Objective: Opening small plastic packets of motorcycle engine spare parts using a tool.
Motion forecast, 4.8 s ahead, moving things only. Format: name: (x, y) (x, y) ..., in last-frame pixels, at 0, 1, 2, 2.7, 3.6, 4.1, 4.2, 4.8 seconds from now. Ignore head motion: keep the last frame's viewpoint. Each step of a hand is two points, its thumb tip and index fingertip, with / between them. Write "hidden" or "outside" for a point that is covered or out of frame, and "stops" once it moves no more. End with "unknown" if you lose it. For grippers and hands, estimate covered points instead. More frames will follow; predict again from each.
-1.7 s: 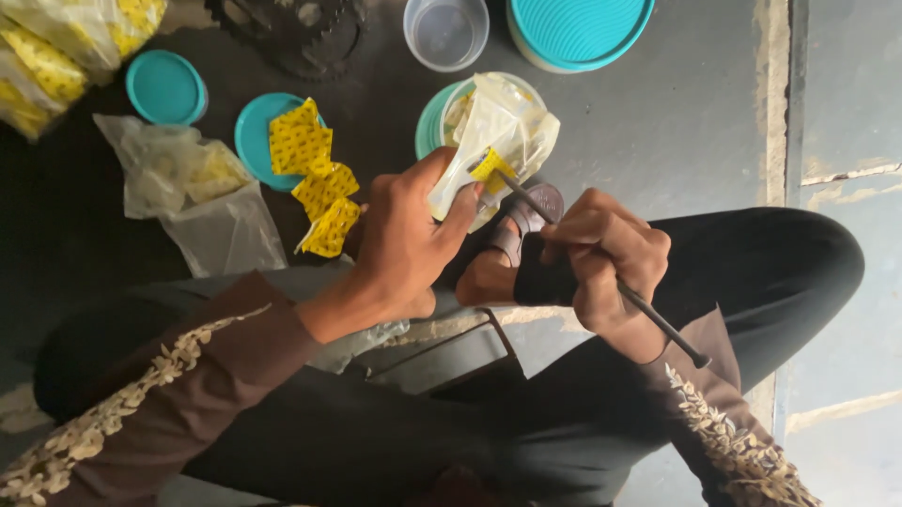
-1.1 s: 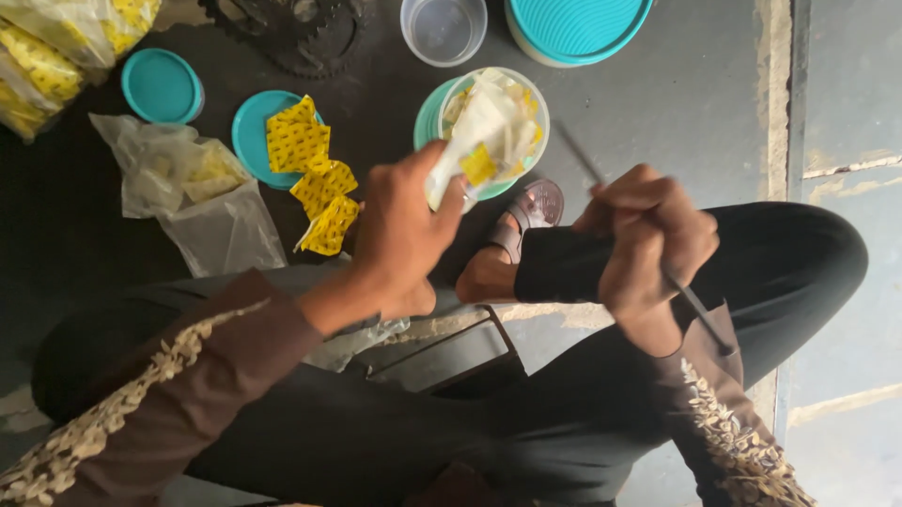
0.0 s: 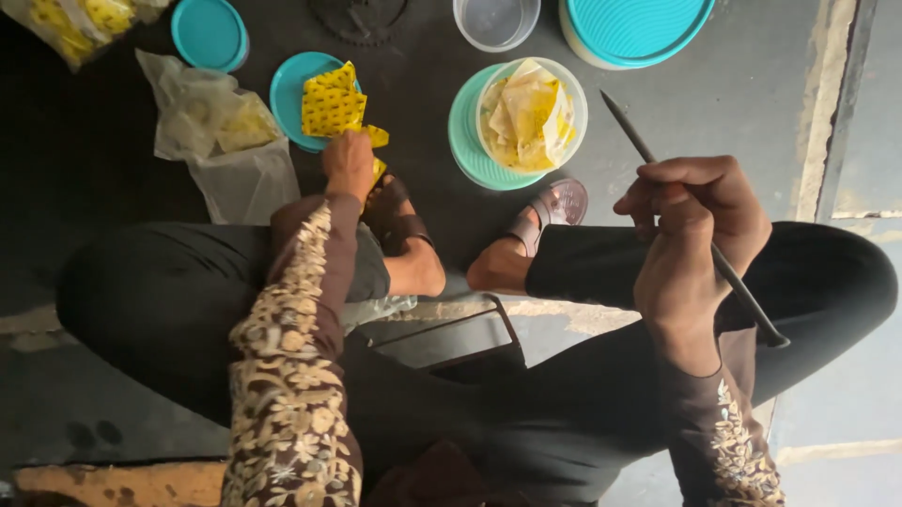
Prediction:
long metal nail: (692, 218) (601, 194) (643, 205) (592, 282) (582, 289) (586, 293) stops
yellow and white parts packet: (371, 172) (562, 247) (498, 158) (452, 210) (443, 219) stops
left hand: (358, 143)/(359, 147) (522, 227)/(526, 213) (476, 145)/(480, 130) (490, 150)/(479, 138) (484, 155)/(476, 145) (487, 161)/(480, 151) (488, 159)/(480, 148) (489, 168)/(479, 157)
right hand: (683, 179)/(652, 183) (619, 183)/(560, 167) (630, 192)/(606, 182) (572, 263)/(552, 253) (561, 277)/(541, 273) (564, 283)/(544, 275) stops

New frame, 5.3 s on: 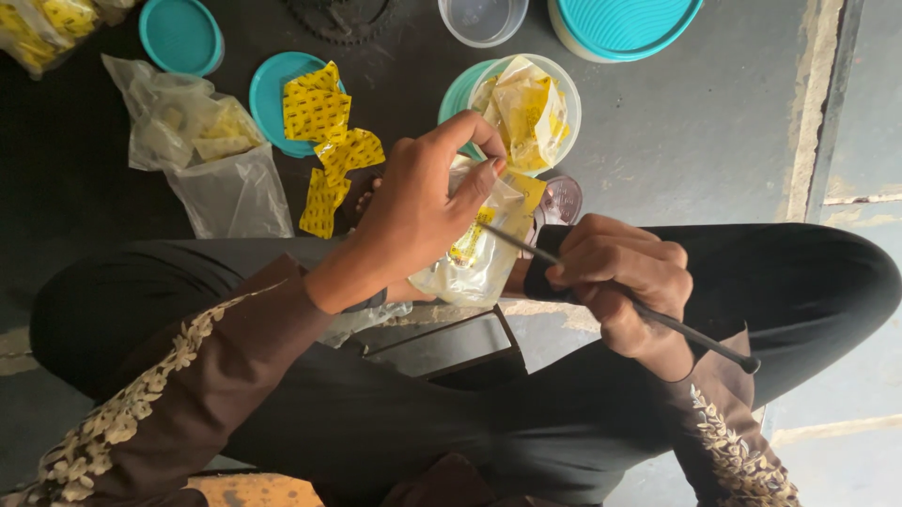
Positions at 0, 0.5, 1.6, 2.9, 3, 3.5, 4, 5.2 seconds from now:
long metal nail: (615, 293) (612, 290) (617, 288) (601, 305) (601, 306) (597, 303) (597, 303) (550, 323)
yellow and white parts packet: (481, 235) (479, 234) (478, 238) (480, 224) (482, 222) (482, 225) (480, 227) (430, 235)
left hand: (500, 167)/(492, 158) (500, 165)/(491, 157) (499, 174)/(493, 166) (484, 155)/(479, 148) (485, 153)/(477, 144) (485, 156)/(478, 144) (483, 157)/(476, 147) (430, 171)/(421, 165)
right hand: (596, 279)/(569, 277) (591, 277)/(568, 274) (599, 276)/(569, 269) (583, 282)/(561, 276) (580, 281)/(558, 278) (579, 278)/(557, 272) (576, 277)/(557, 274) (542, 328)/(525, 307)

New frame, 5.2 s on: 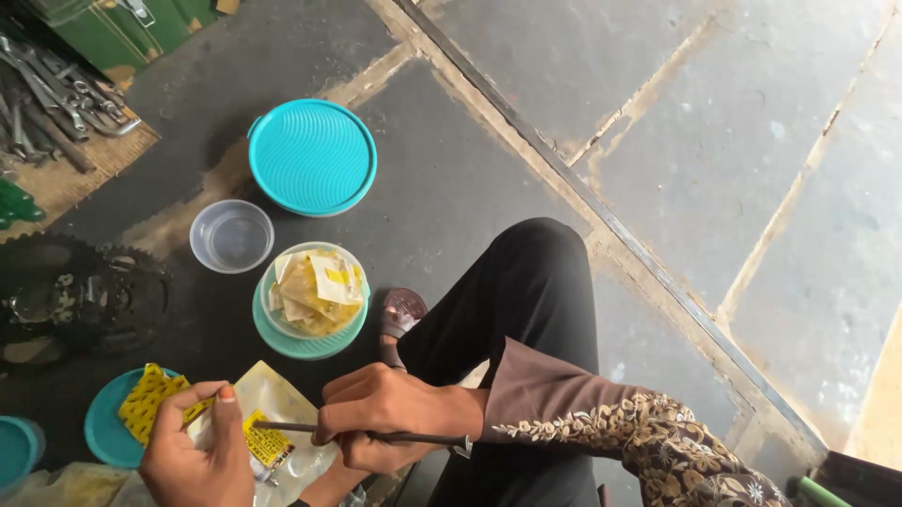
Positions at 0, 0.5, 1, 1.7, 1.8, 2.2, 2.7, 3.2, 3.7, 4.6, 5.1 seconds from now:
long metal nail: (361, 434) (360, 436) (361, 435) (358, 434) (358, 435) (357, 435) (357, 435) (357, 434) (356, 432) (460, 323) (356, 398)
right hand: (358, 442)/(330, 441) (360, 441)/(329, 444) (358, 440)/(327, 442) (356, 439)/(325, 442) (357, 442)/(325, 445) (356, 441)/(324, 444) (356, 440)/(324, 444) (356, 441)/(325, 445) (355, 438)/(323, 442) (500, 352)/(501, 308) (347, 418)/(333, 418)

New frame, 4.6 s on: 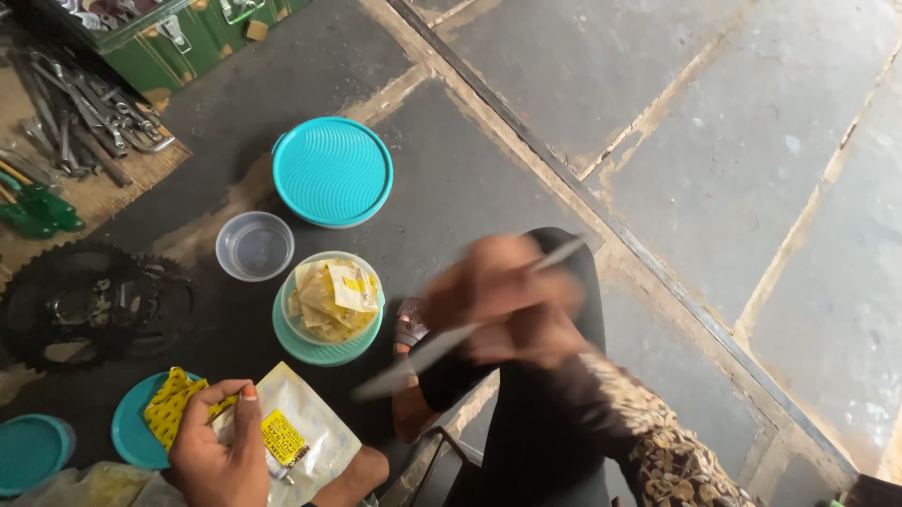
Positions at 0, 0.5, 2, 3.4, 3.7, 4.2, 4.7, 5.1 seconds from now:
long metal nail: (472, 318) (373, 394) hidden hidden hidden hidden hidden (410, 217)
yellow and white parts packet: (285, 435) (285, 436) (325, 280) (326, 298) stops
yellow and white parts packet: hidden hidden (241, 431) (241, 431) (241, 431) (241, 431) (185, 429) (195, 387)
left hand: (252, 393)/(243, 390) (255, 395)/(247, 394) (343, 322)/(323, 294) unknown
right hand: (510, 346)/(511, 304) (364, 412)/(351, 412) (669, 218)/(656, 193) (861, 82)/(842, 75) (563, 111)/(513, 112) (431, 181)/(401, 185) (433, 172)/(401, 171) (380, 208)/(357, 218)

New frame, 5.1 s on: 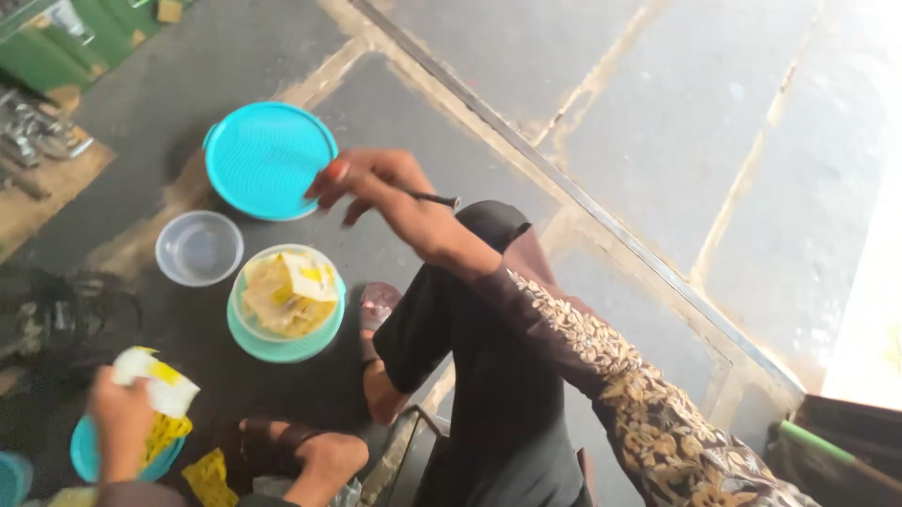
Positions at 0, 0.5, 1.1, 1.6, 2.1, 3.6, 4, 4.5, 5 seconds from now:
long metal nail: (388, 189) (370, 272) (351, 362) (358, 346) (366, 241) (356, 351) (340, 365) (340, 370) (334, 383)
yellow and white parts packet: (156, 382) (163, 399) (265, 402) (192, 361) (98, 426) (146, 401) (98, 413) (114, 410) (122, 407)
left hand: (142, 379)/(127, 381) (118, 408)/(101, 393) (248, 404)/(248, 386) (224, 390)/(224, 356) (248, 382)/(254, 357) (235, 374)/(246, 347) (209, 373)/(217, 363) (217, 375)/(220, 374) (216, 376)/(215, 377)
right hand: (354, 178)/(329, 191) (347, 258)/(317, 237) (287, 386)/(280, 373) (296, 347)/(291, 360) (396, 208)/(351, 236) (308, 350)/(316, 338) (329, 346)/(314, 343) (312, 363)/(301, 364) (313, 381)/(295, 377)

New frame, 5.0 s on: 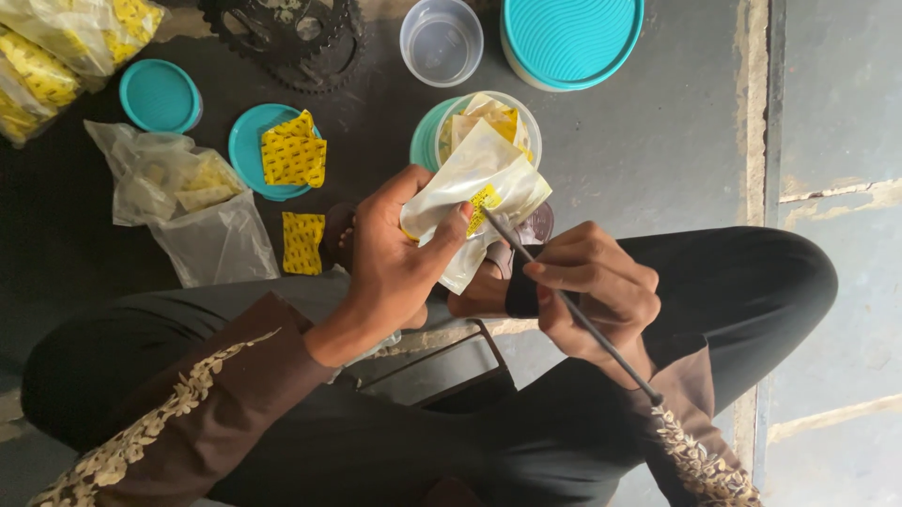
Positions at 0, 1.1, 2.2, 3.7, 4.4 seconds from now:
long metal nail: (569, 303) (572, 301) (583, 319) (698, 244) (669, 254)
yellow and white parts packet: (472, 200) (473, 200) (476, 204) (508, 151) (508, 151)
yellow and white parts packet: (293, 156) (293, 156) (293, 156) (293, 156) (321, 102)
right hand: (543, 282)/(540, 268) (542, 278)/(542, 270) (545, 279)/(544, 272) (679, 212)/(668, 209) (639, 225)/(630, 210)

